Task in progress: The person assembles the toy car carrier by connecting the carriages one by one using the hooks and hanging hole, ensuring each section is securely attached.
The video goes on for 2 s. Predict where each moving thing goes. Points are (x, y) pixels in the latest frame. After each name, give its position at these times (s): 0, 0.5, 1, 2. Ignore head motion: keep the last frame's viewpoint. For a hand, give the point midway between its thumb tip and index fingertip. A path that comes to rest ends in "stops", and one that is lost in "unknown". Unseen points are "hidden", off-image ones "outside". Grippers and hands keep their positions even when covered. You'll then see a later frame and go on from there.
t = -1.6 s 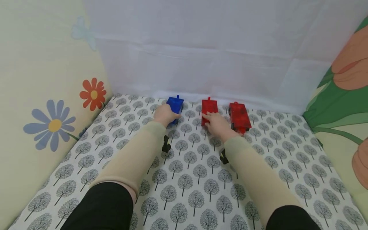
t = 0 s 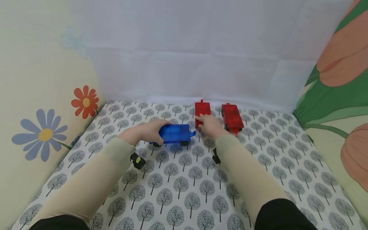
blue toy carriage: (171, 134) (169, 144) stops
left hand: (157, 131) (154, 142) (154, 144) (165, 145)
right hand: (185, 121) (186, 121) (185, 121) (192, 112)

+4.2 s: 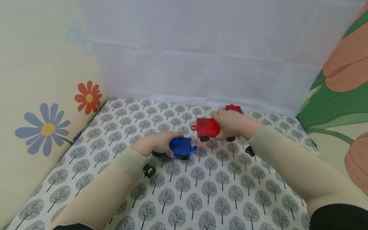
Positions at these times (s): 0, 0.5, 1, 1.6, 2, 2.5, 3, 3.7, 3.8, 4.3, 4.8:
red toy carriage: (216, 128) (220, 140) (220, 147) (219, 148) (218, 150) stops
right hand: (200, 128) (203, 139) (203, 147) (202, 147) (201, 151) (202, 152) (202, 152) (203, 156) (203, 155) (202, 142) (219, 115)

